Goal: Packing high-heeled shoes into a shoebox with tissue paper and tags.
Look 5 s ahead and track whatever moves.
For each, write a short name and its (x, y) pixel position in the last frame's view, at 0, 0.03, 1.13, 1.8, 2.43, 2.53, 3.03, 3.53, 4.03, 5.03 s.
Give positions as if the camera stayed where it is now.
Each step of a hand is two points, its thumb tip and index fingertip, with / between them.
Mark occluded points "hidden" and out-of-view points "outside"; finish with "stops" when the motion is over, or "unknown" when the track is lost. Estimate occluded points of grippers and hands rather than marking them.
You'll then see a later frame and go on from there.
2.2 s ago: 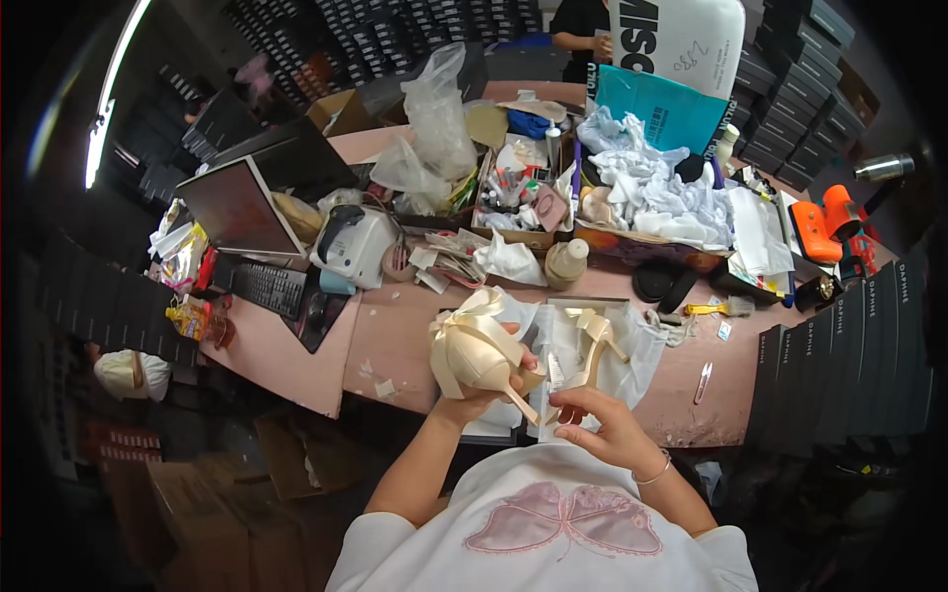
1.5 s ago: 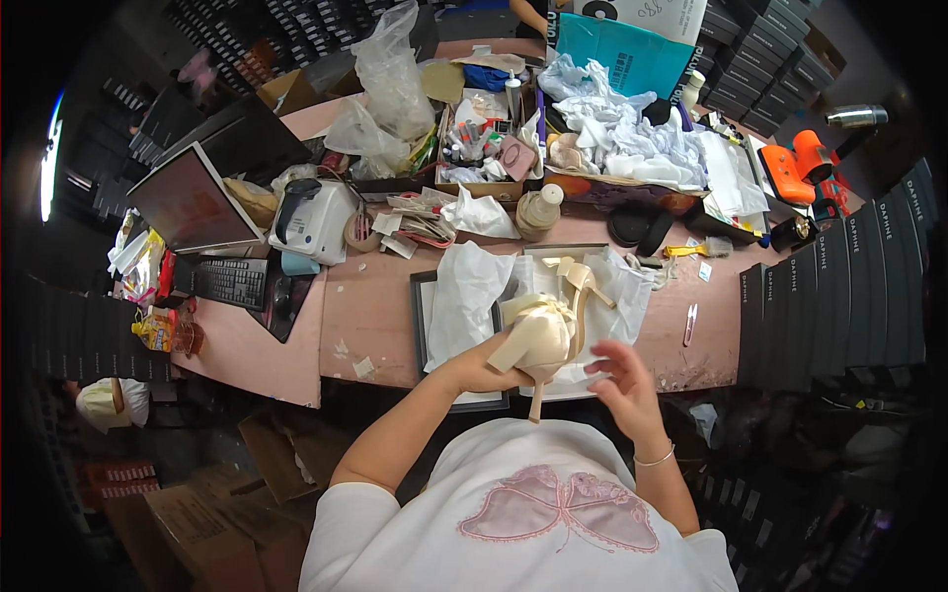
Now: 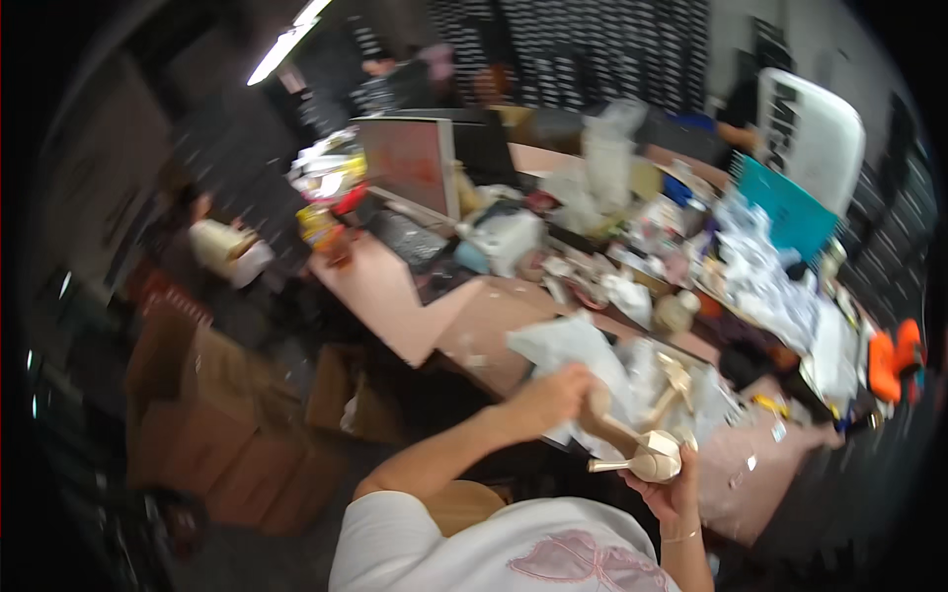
cream satin high-heeled shoe: (634, 444) (629, 436) (671, 471) hidden hidden hidden hidden hidden hidden hidden
cream satin high-heeled shoe: (670, 391) (670, 391) (670, 391) (670, 391) (690, 435) (689, 438) (669, 444) (671, 443) (679, 436) (634, 396)
white fabric shoe bag: (570, 355) (568, 361) (617, 404) (763, 474) (753, 453) stops
left hand: (558, 397)/(569, 381) (562, 407)/(576, 390) (631, 450)/(670, 424) (691, 481)/(703, 440) (643, 462)/(673, 421) (642, 455)/(674, 411) (652, 437)/(648, 380) (647, 429)/(651, 381) (673, 447)/(681, 457) (653, 448)/(652, 425)
right hand: (690, 445)/(654, 439) (678, 439)/(647, 432) (717, 484)/(692, 466) (745, 484)/(742, 474) (732, 428)/(725, 409) (726, 431)/(716, 415) (712, 470)/(706, 458) (706, 473)/(705, 454) (718, 400)/(710, 385) (660, 474)/(664, 465)

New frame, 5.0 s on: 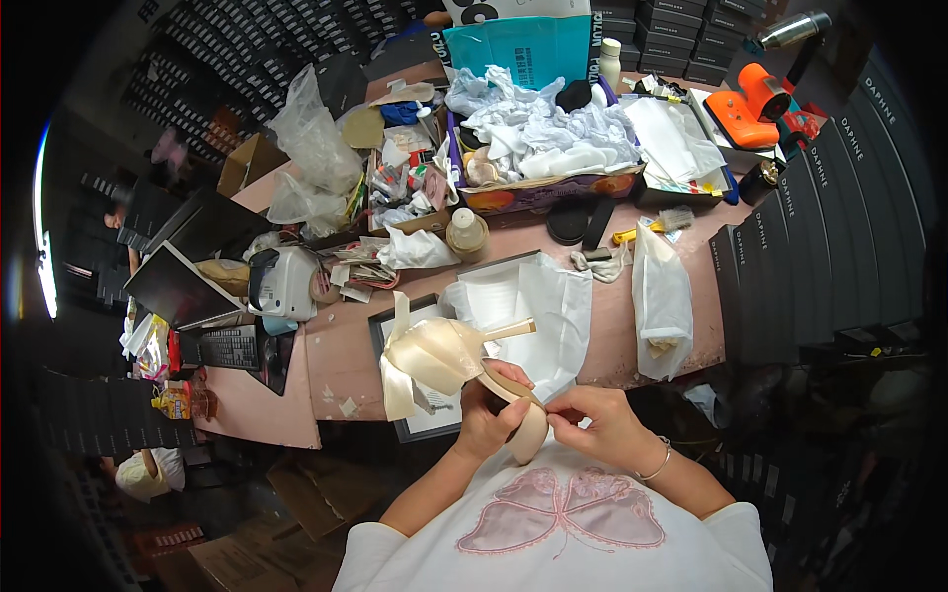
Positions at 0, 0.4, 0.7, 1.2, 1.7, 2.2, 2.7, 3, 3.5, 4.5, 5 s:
cream satin high-heeled shoe: (467, 370) (458, 368) (422, 399) (350, 431) (343, 396) (435, 372) (408, 357) stops
pink basket of paper tags: (360, 271) (360, 271) (360, 271) (360, 271) (360, 271) (346, 268) (364, 268) (376, 264) (370, 265) (386, 266) (376, 269)
left hand: (527, 401)/(512, 376) (513, 395)/(503, 373) (483, 421)/(473, 393) (398, 432)/(391, 421) (383, 394)/(374, 387) (453, 369)/(450, 368) (361, 342)/(359, 336) (360, 287)/(343, 273) (350, 287)/(347, 275) (371, 285)/(368, 270) (379, 281)/(361, 261)
right hand: (554, 422)/(552, 410) (563, 401)/(560, 396) (514, 438)/(505, 406) (409, 432)/(405, 422) (396, 396)/(394, 386) (347, 282)/(338, 269) (361, 258)/(353, 253) (385, 255)/(380, 248) (382, 265)/(378, 259) (424, 270)/(423, 255) (397, 299)/(392, 284)

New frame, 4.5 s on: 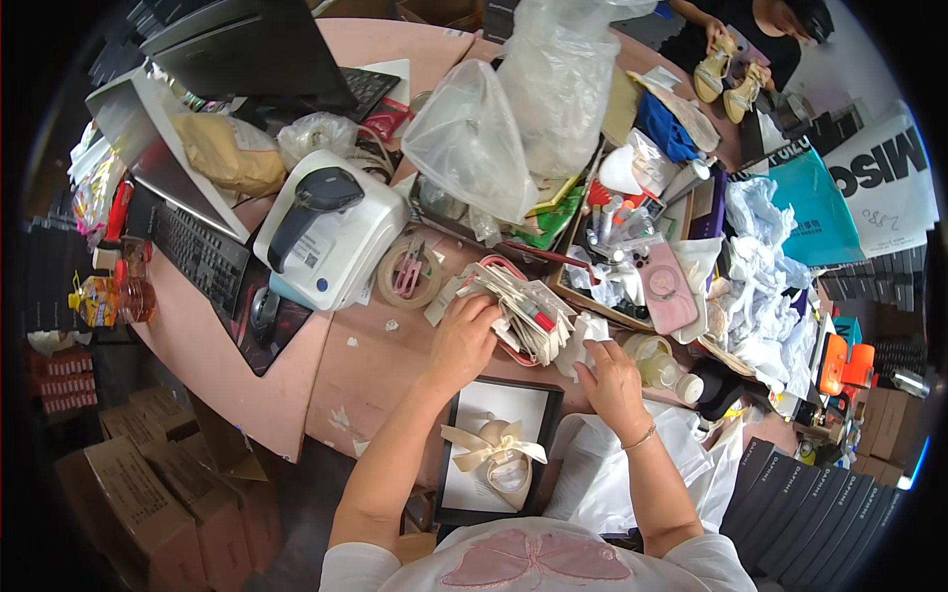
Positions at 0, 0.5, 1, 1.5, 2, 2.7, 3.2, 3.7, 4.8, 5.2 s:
pink basket of paper tags: (518, 311) (507, 309) (502, 312) (501, 312) (501, 312) (499, 309) (492, 307) (500, 310) (502, 301) (495, 310)
left hand: (488, 331)/(498, 310) (517, 350)/(503, 299) (506, 348)/(497, 306) (505, 343)/(496, 302) (492, 353)/(501, 303) (513, 373)/(496, 334) (517, 381)/(500, 331) (486, 351)/(467, 308) (482, 303)/(481, 290) (478, 315)/(475, 297)
right hand: (577, 367)/(586, 346) (523, 381)/(528, 360) (519, 378)/(533, 347) (531, 363)/(542, 349) (528, 364)/(540, 323) (528, 361)/(536, 319) (506, 336)/(511, 316) (515, 327)/(511, 300) (509, 349)/(492, 321) (506, 356)/(503, 319)

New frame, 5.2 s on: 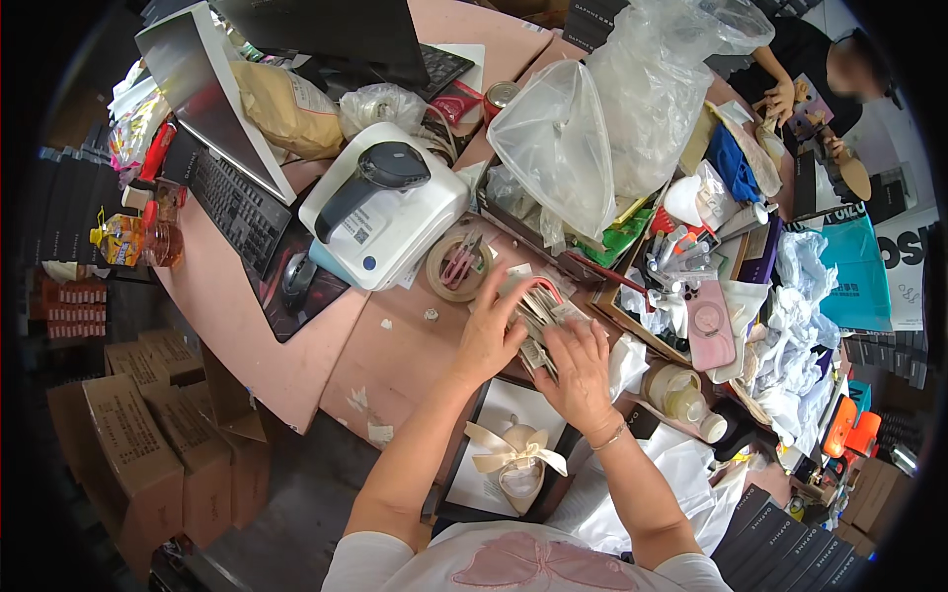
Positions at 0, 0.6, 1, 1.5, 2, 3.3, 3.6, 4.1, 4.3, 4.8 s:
pink basket of paper tags: (542, 318) (533, 336) (537, 346) (528, 348) (523, 345) (567, 332) stops
small beige rubber piece: hidden hidden hidden (543, 307) hidden (525, 565) (530, 559) outside outside outside
left hand: (523, 320)/(524, 302) (515, 332)/(512, 310) (513, 329)/(513, 316) (493, 341)/(483, 315) (482, 340)/(475, 330) (508, 568)/(515, 561) (511, 561)/(526, 556) outside outside outside
right hand: (544, 366)/(549, 330) (533, 391)/(556, 337) (563, 362)/(569, 331) (553, 323)/(552, 293) (565, 316)/(567, 306) (580, 581)/(582, 583) outside/(566, 578) outside outside outside

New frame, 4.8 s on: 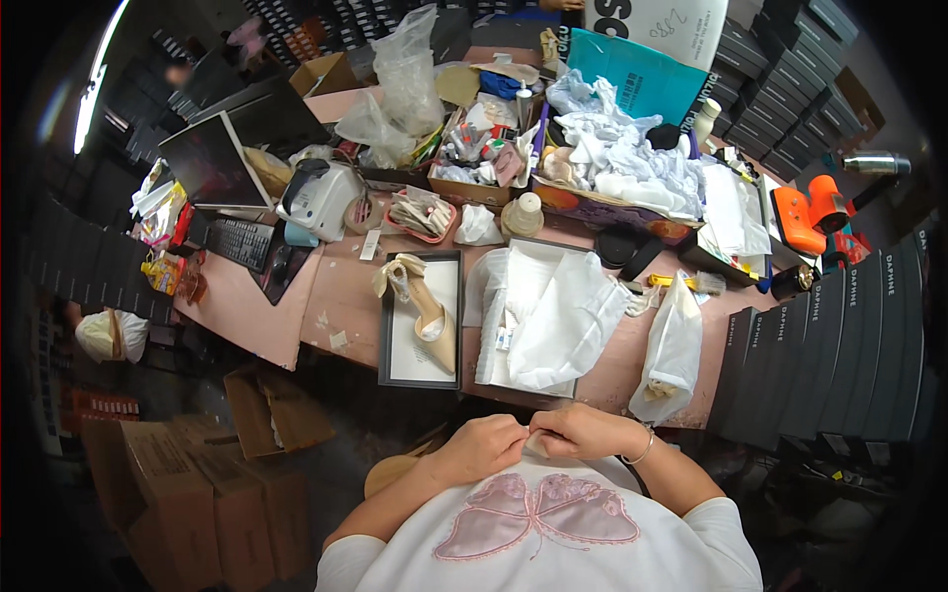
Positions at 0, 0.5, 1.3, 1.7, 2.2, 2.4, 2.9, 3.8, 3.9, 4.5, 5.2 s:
small beige rubber piece: (533, 441) (535, 449) (456, 382) (390, 369) (373, 348) (362, 328) (422, 388) (425, 431) (424, 433) (411, 448) (417, 440)
small pink thread snips: (363, 210) (363, 210) (363, 210) (365, 208) (366, 205) (366, 234) (445, 383) (440, 419) (439, 421) (411, 422) (429, 426)
left hand: (519, 443)/(524, 435) (518, 443)/(521, 444) (445, 369)/(454, 371) (381, 359)/(390, 356) (365, 350)/(371, 339) (356, 332)/(356, 317) (418, 387)/(422, 377) (421, 434)/(419, 423) (421, 434)/(418, 424) (409, 451)/(408, 443) (415, 443)/(412, 435)
right hand: (545, 442)/(539, 435) (539, 447)/(531, 443) (488, 320)/(486, 314) (367, 216)/(369, 212) (358, 203)/(365, 201) (365, 236)/(368, 224) (443, 383)/(445, 379) (435, 430)/(440, 418) (434, 432)/(439, 420) (414, 431)/(418, 427) (427, 434)/(429, 423)

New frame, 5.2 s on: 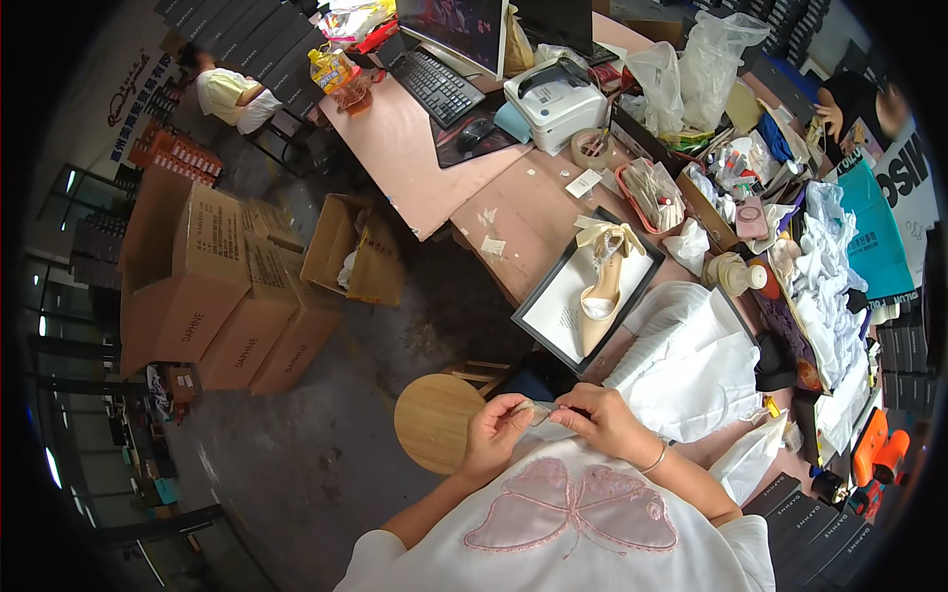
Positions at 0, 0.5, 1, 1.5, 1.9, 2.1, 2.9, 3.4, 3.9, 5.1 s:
small beige rubber piece: (532, 411) (533, 411) (531, 412) (540, 422) (546, 429) (544, 425) (540, 421) (539, 427) (536, 416) (533, 412)
small pink thread snips: (554, 407) (555, 406) (563, 401) (568, 419) (572, 427) (572, 423) (573, 412) (564, 418) stops
left hand: (529, 414)/(529, 402) (531, 412)/(532, 399) (540, 416)/(540, 402) (549, 428)/(550, 416) (554, 437)/(555, 425) (556, 434)/(557, 420) (552, 428)/(552, 413) (552, 435)/(551, 428) (529, 423)/(537, 401) (516, 411)/(533, 387)
right hand: (555, 419)/(558, 406) (556, 418)/(561, 405) (570, 410)/(569, 404) (572, 432)/(573, 416) (573, 436)/(574, 424) (576, 434)/(575, 424) (575, 426)/(579, 408) (566, 424)/(569, 412) (567, 426)/(570, 412) (565, 423)/(565, 423)

